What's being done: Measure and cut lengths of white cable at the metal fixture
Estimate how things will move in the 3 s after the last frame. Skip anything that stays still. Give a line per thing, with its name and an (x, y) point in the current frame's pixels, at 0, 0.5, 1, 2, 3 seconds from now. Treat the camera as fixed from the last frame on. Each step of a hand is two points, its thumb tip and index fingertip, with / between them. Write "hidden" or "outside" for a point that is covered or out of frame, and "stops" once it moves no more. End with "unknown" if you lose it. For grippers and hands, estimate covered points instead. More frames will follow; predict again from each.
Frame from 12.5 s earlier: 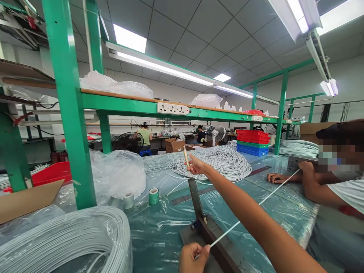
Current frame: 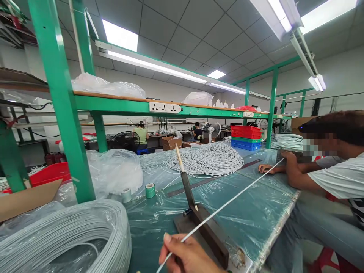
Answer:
white cable strand: (219, 210) (225, 213) (232, 205) (225, 210) (228, 209)
metal cutter lever with wooden handle: (184, 173) (184, 173) (184, 173) (190, 171) (232, 213)

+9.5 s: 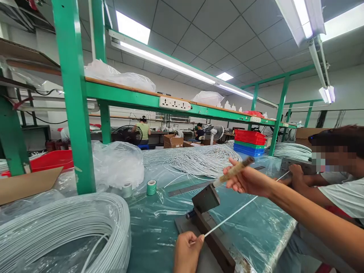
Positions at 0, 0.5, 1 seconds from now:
white cable strand: (236, 212) (244, 207) (246, 206)
metal cutter lever with wooden handle: (219, 181) (242, 220) (244, 228)
right hand: (228, 161)/(225, 173) (257, 221)/(244, 216) (265, 246)/(266, 252)

